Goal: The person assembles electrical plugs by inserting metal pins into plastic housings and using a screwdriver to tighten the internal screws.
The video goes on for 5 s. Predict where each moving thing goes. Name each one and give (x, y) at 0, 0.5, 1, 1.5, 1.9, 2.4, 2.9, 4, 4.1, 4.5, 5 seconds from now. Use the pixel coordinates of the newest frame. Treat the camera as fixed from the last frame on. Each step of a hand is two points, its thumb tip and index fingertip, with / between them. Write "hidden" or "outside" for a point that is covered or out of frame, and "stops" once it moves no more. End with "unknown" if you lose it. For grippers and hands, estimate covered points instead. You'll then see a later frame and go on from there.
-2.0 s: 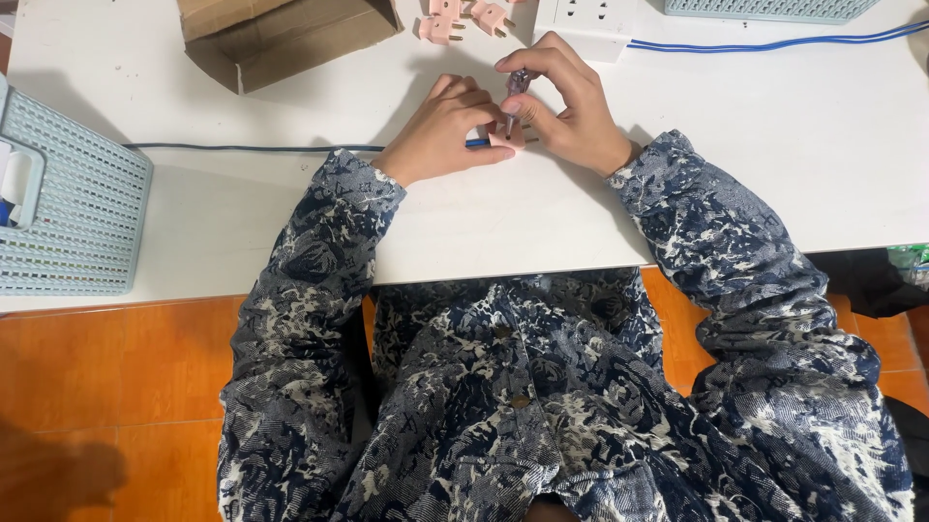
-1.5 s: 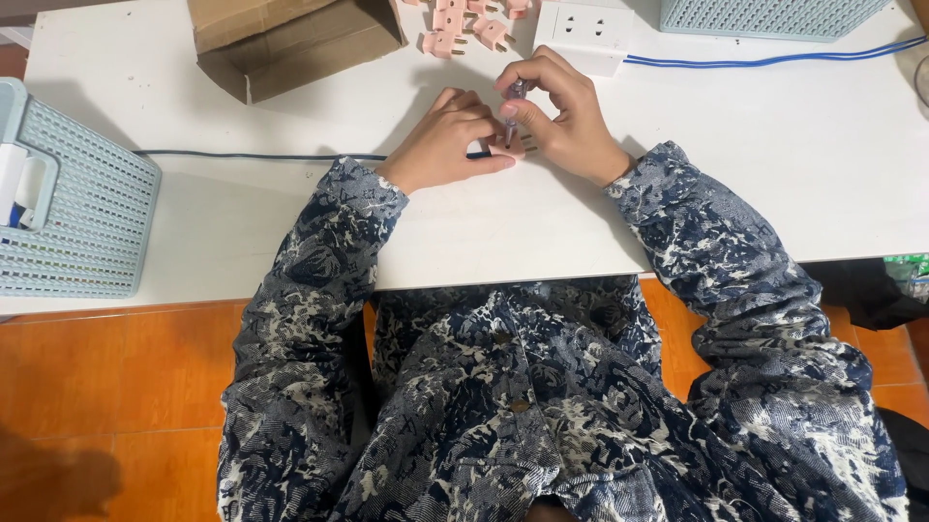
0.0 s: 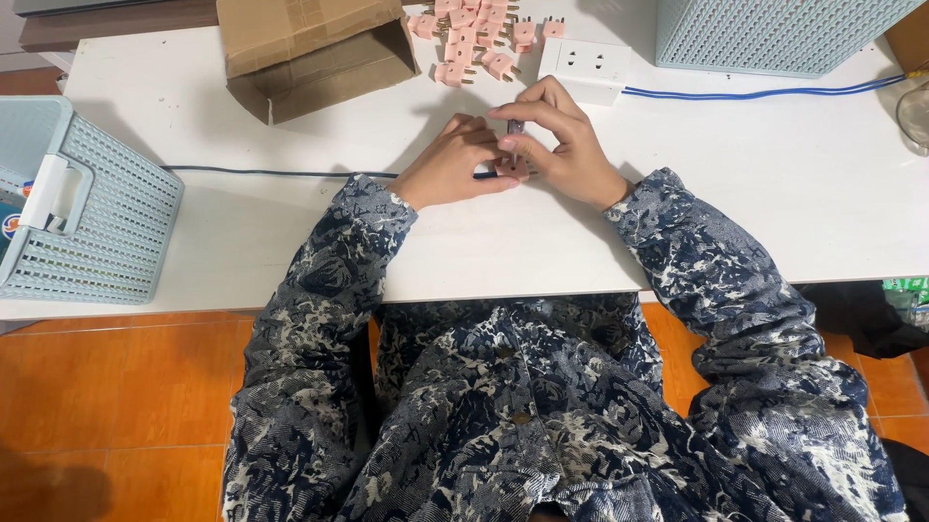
clear-handled screwdriver: (515, 136) (519, 127) (515, 131) (518, 129) (515, 142) (514, 158) (512, 141) (524, 147) (519, 146) (518, 144) (537, 140)
blue electrical cable: (305, 174) (305, 174) (307, 173) (307, 173) (303, 177) (283, 163) (290, 155) stops
right hand: (505, 139)/(494, 112) (523, 124)/(502, 92) (505, 138)/(496, 109) (508, 134)/(501, 103) (508, 141)/(500, 113) (510, 158)/(507, 132) (515, 152)/(508, 127) (533, 148)/(520, 126) (523, 159)/(515, 142) (526, 154)/(518, 134) (543, 148)/(546, 116)

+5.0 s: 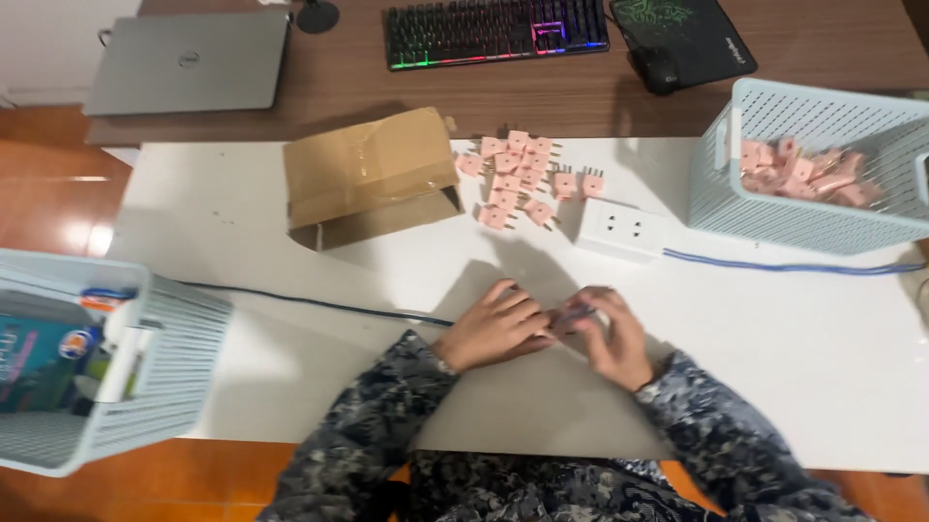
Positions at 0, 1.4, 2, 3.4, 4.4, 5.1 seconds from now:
clear-handled screwdriver: (573, 315) (558, 340) (575, 315) (573, 326) (606, 275) (611, 270)
blue electrical cable: (334, 304) (346, 317) (350, 312) (354, 316) (355, 300) (356, 296)
left hand: (554, 339)/(541, 324) (561, 339)/(544, 325) (568, 350)/(548, 330) (569, 344)/(551, 327) (561, 320)/(559, 295) (557, 317)/(563, 294)
right hand: (578, 321)/(584, 295) (552, 342)/(551, 324) (571, 312)/(568, 292) (565, 329)/(563, 304) (603, 277)/(604, 256) (597, 271)/(599, 242)

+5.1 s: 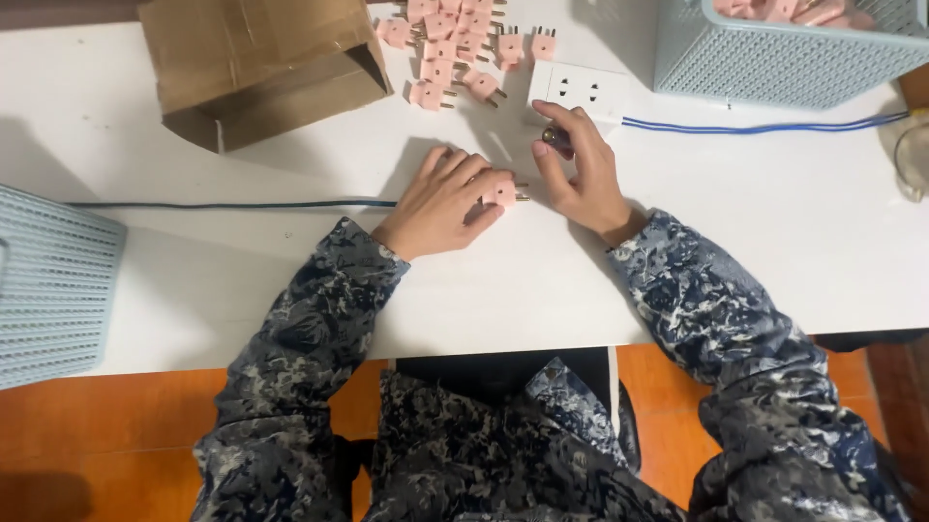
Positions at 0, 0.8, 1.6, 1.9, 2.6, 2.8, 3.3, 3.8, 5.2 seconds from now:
clear-handled screwdriver: (556, 139) (550, 142) (552, 209) (518, 238) (498, 196) (534, 177) (522, 194) (526, 210) (523, 208)
pink plug base with pins: (502, 193) (494, 198) (431, 132) (431, 134) (435, 135) (455, 154) (477, 180) (487, 202) (484, 200)
pink plug cover: (499, 190) (491, 195) (428, 131) (428, 134) (431, 134) (452, 153) (475, 179) (487, 199) (483, 197)
blue electrical cable: (254, 204) (245, 191) (226, 195) (222, 197) (224, 195) (234, 193) (237, 191) (237, 192) (227, 186)
left hand: (502, 210)/(507, 183) (485, 175)/(506, 167) (404, 113)/(423, 106) (400, 116)/(425, 111) (405, 118)/(430, 112) (435, 132)/(459, 122) (464, 159)/(474, 143) (487, 204)/(496, 174) (493, 211)/(498, 170)
right hand: (540, 143)/(537, 103) (539, 147)/(530, 111) (529, 201)/(502, 201) (504, 222)/(467, 223) (480, 181)/(448, 167) (496, 168)/(488, 140) (477, 196)/(479, 164) (488, 217)/(491, 188) (489, 217)/(493, 189)

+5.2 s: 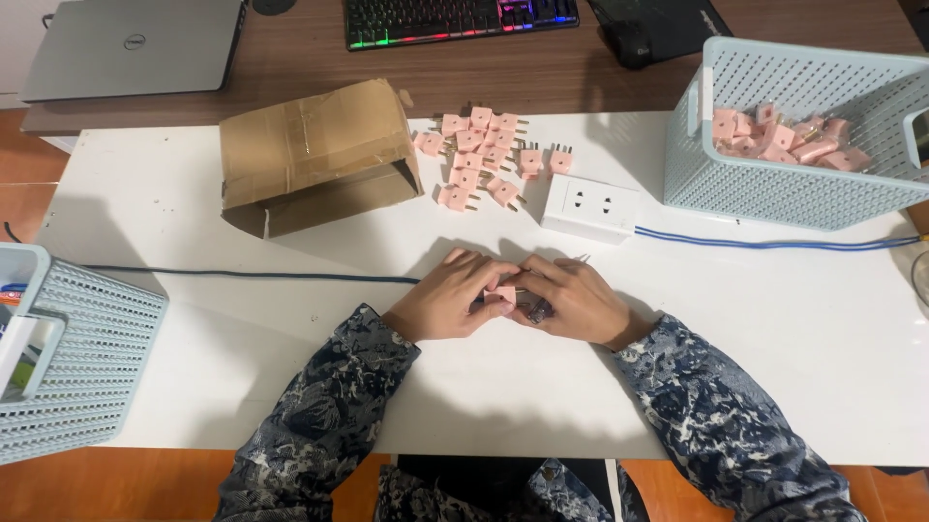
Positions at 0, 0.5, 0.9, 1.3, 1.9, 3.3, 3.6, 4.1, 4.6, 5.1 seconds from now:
clear-handled screwdriver: (540, 307) (542, 306) (542, 303) (543, 302) (541, 304) (547, 304) (552, 302) (550, 301) (546, 297) (562, 280)
pink plug cover: (502, 294) (501, 293) (499, 295) (500, 291) (500, 291) (501, 292) (501, 292) (499, 292) (498, 289) (516, 272)
blue electrical cable: (271, 276) (276, 273) (275, 275) (275, 277) (275, 275) (299, 273) (306, 276) (303, 278) stops
left hand: (511, 309)/(518, 270) (511, 306)/(517, 266) (515, 320)/(519, 264) (511, 321)/(519, 262) (512, 319)/(518, 268) (497, 310)/(512, 249) (503, 309)/(510, 239) (495, 306)/(511, 242) (493, 303)/(507, 241) (498, 305)/(504, 231)
right hand: (507, 313)/(512, 287) (509, 309)/(509, 283) (512, 312)/(511, 283) (513, 310)/(511, 281) (513, 308)/(515, 284) (512, 309)/(512, 285) (515, 307)/(509, 285) (511, 306)/(511, 283) (512, 308)/(507, 278) (551, 263)/(534, 274)

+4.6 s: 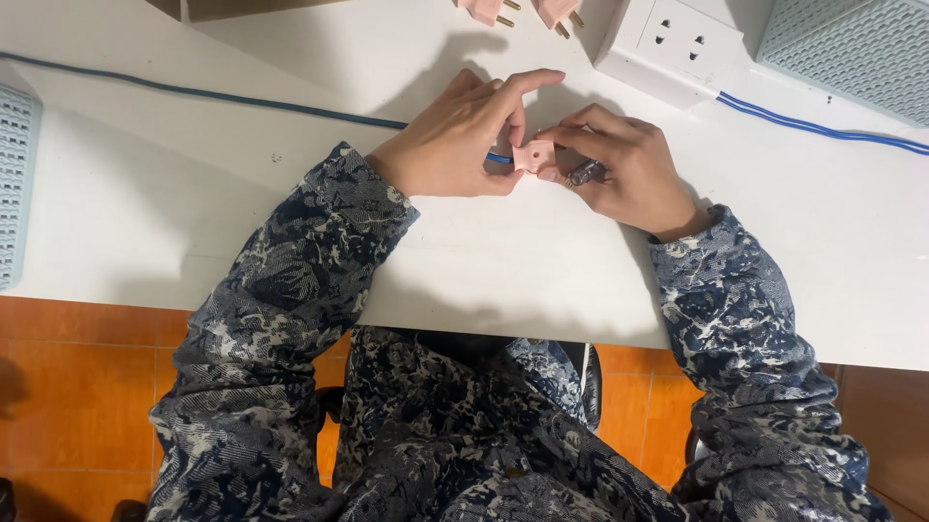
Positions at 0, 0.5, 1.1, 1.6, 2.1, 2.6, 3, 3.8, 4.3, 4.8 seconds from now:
clear-handled screwdriver: (588, 173) (609, 152) (612, 125) (614, 96) (640, 103) (645, 105) (643, 121) (615, 131) (610, 137) (591, 140)
pink plug cover: (534, 155) (559, 134) (577, 121) (589, 118) stops
blue electrical cable: (254, 101) (249, 101) (211, 98) (212, 99) (210, 97) (215, 99) (206, 101) (220, 90) (269, 95) (207, 95)
left hand: (516, 172)/(559, 86) (521, 175)/(558, 70) (544, 182)/(538, 148) (547, 180)/(535, 151) (545, 178)/(538, 152) (549, 178)/(540, 152) (546, 175)/(541, 153) (551, 175)/(540, 155) (548, 169)/(537, 150) (548, 173)/(531, 154)
right hand: (541, 180)/(540, 140) (602, 128)/(573, 139) (588, 109)/(601, 110) (600, 105)/(606, 87) (615, 104)/(640, 47) (626, 107)/(647, 57) (623, 121)/(644, 76) (614, 139)/(634, 93) (596, 150)/(619, 107) (582, 150)/(601, 94)

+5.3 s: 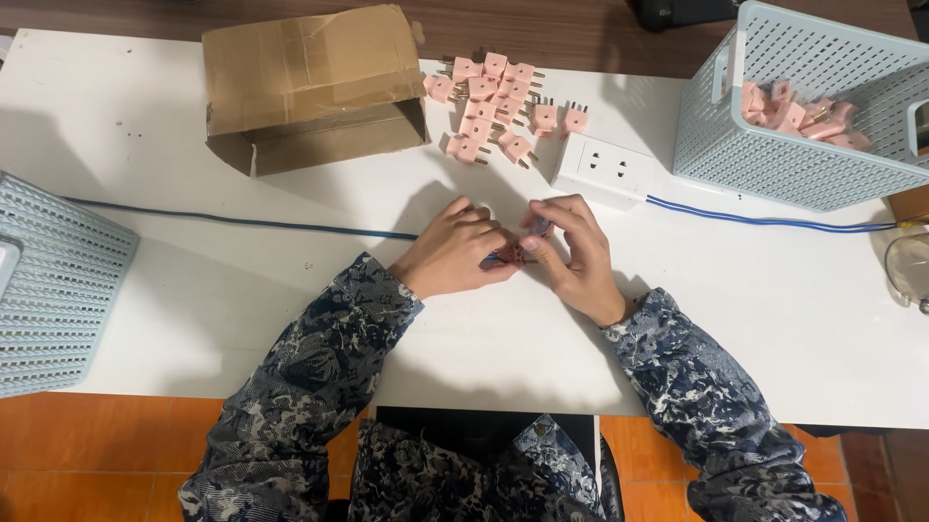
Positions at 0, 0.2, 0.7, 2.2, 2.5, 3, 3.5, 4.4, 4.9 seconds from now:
clear-handled screwdriver: (537, 229) (542, 229) (541, 238) (567, 210) (558, 225) (545, 235) (543, 232) (540, 242) (540, 241)
blue electrical cable: (269, 223) (271, 222) (274, 223) (282, 220) (282, 220) (293, 221) (270, 224) stops
left hand: (521, 262)/(505, 246) (517, 263)/(503, 246) (526, 264)/(508, 249) (469, 212)/(463, 204) (504, 245)/(505, 225) (510, 264)/(507, 254) (505, 259)/(498, 260) stops
right hand: (529, 238)/(534, 199) (545, 236)/(544, 196) (533, 247)/(540, 209) (572, 214)/(586, 182) (557, 230)/(569, 198) (534, 245)/(547, 207) (536, 242)/(547, 204) (540, 245)/(541, 217) (538, 242)/(541, 217)

